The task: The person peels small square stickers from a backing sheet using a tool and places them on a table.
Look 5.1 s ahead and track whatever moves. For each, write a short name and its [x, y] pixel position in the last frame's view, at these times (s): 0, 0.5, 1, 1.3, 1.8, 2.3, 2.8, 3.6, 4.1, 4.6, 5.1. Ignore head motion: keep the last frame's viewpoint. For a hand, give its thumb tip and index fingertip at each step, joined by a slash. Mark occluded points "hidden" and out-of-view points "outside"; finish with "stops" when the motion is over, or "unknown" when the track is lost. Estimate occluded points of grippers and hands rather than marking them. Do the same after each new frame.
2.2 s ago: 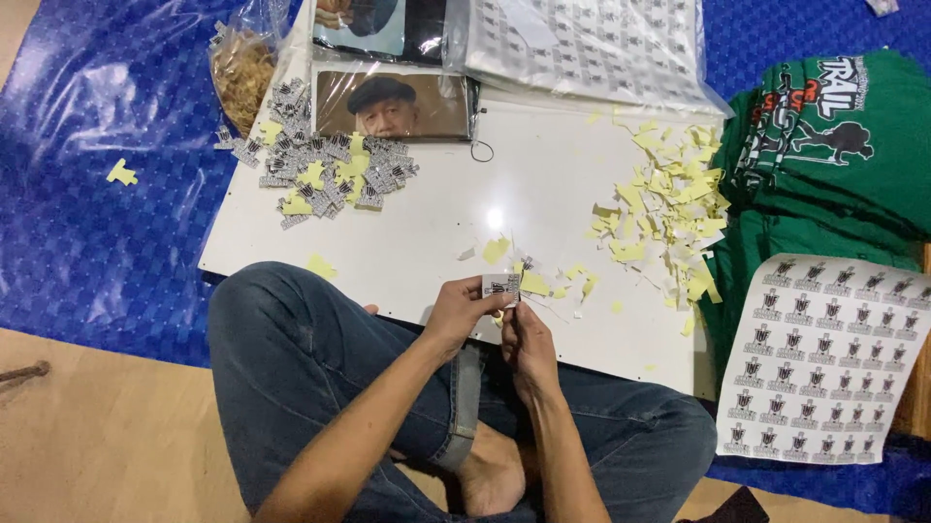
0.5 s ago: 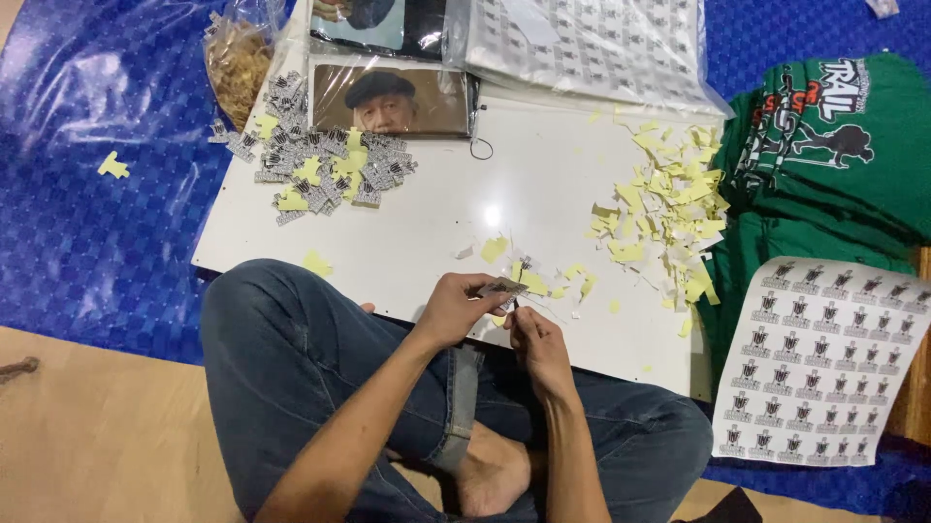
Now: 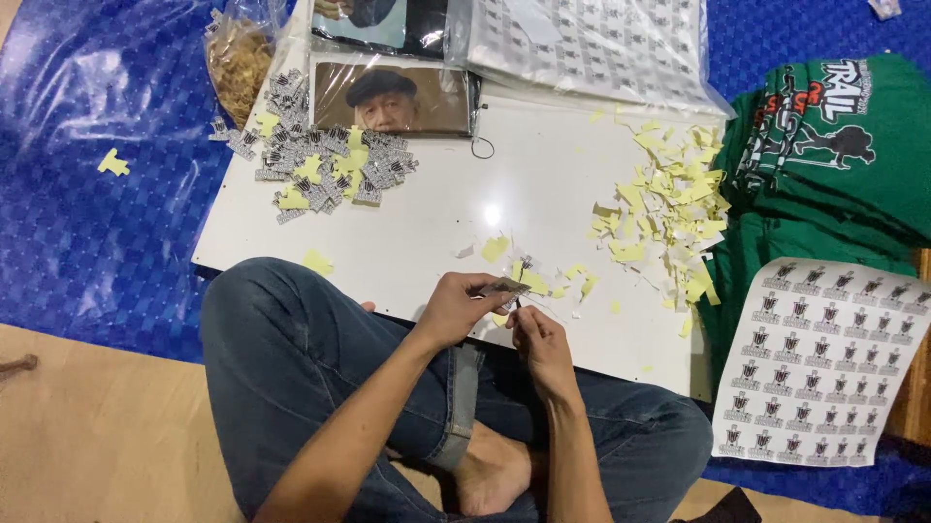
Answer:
right hand: [520, 309]/[508, 326] [522, 305]/[506, 325] [522, 306]/[505, 324] [524, 305]/[505, 324] [523, 305]/[504, 323] [525, 307]/[505, 323] [523, 305]/[508, 321] [524, 306]/[512, 329] [526, 305]/[507, 312] [536, 302]/[517, 320] [529, 303]/[513, 304]

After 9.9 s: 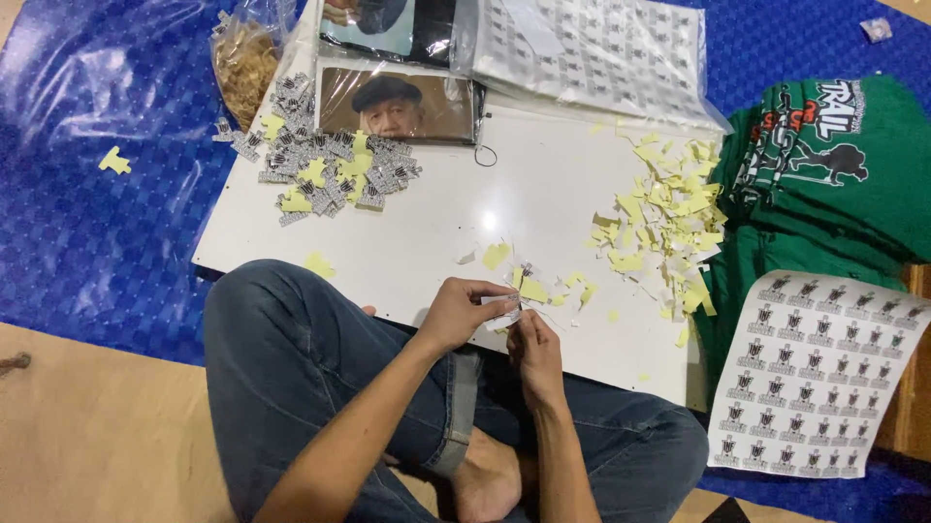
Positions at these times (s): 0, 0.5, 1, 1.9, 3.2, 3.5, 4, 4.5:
small black thread snips: [519, 312] [521, 311] [520, 312] [534, 319] [530, 320] [530, 323] [545, 314] [543, 312]
left hand: [518, 306]/[517, 292] [514, 309]/[516, 296] [515, 317]/[517, 303] [520, 292]/[519, 286] [508, 289]/[502, 285] [511, 288]/[506, 285] [511, 300]/[511, 292] [513, 299]/[513, 297]
right hand: [522, 312]/[509, 331] [523, 313]/[510, 332] [522, 312]/[515, 333] [511, 317]/[510, 324] [512, 317]/[504, 320] [505, 320]/[504, 322] [523, 311]/[521, 306] [526, 310]/[524, 309]

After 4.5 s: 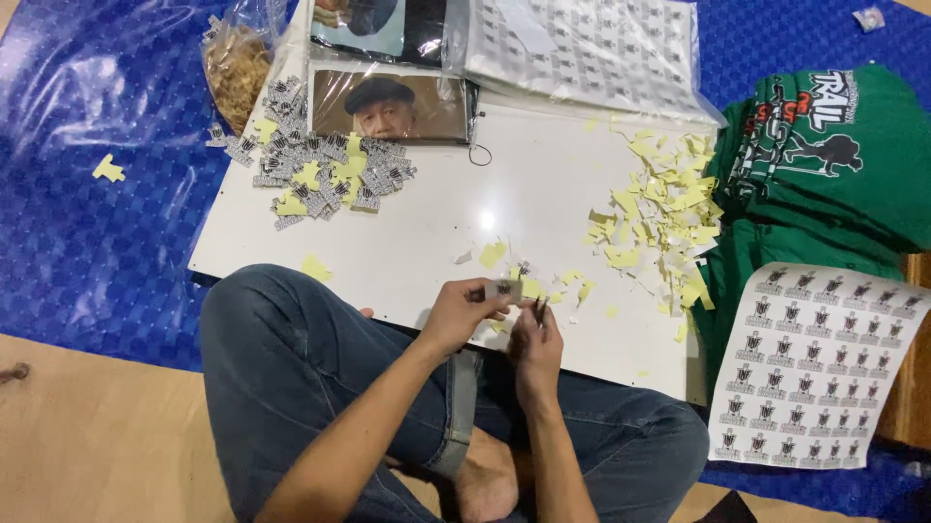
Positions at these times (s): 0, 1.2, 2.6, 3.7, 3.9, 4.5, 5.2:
small square printed sticker: [502, 291] [495, 283] [494, 285] [496, 287] [496, 288] [516, 277] [515, 276]
small black thread snips: [540, 311] [513, 309] stops

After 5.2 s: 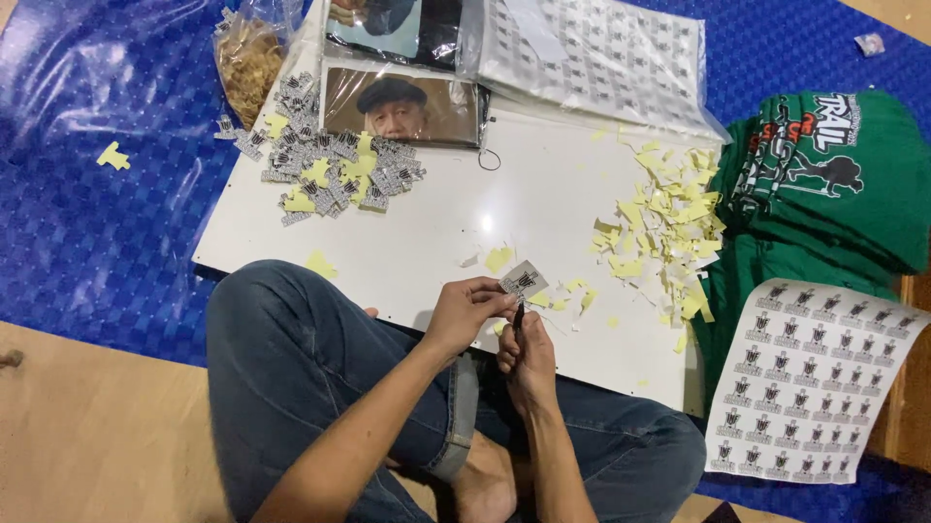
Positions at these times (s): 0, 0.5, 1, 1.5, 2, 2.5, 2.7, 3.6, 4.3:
small square printed sticker: [522, 282] [524, 282] [524, 282] [508, 288] [505, 295] [503, 299] [503, 298] [507, 291] [508, 293]
left hand: [513, 299]/[511, 289] [514, 297]/[512, 289] [514, 297]/[512, 291] [511, 297]/[512, 293] [514, 307]/[512, 303] [514, 309]/[510, 305] [512, 309]/[508, 306] [520, 297]/[519, 300] [515, 301]/[512, 311]

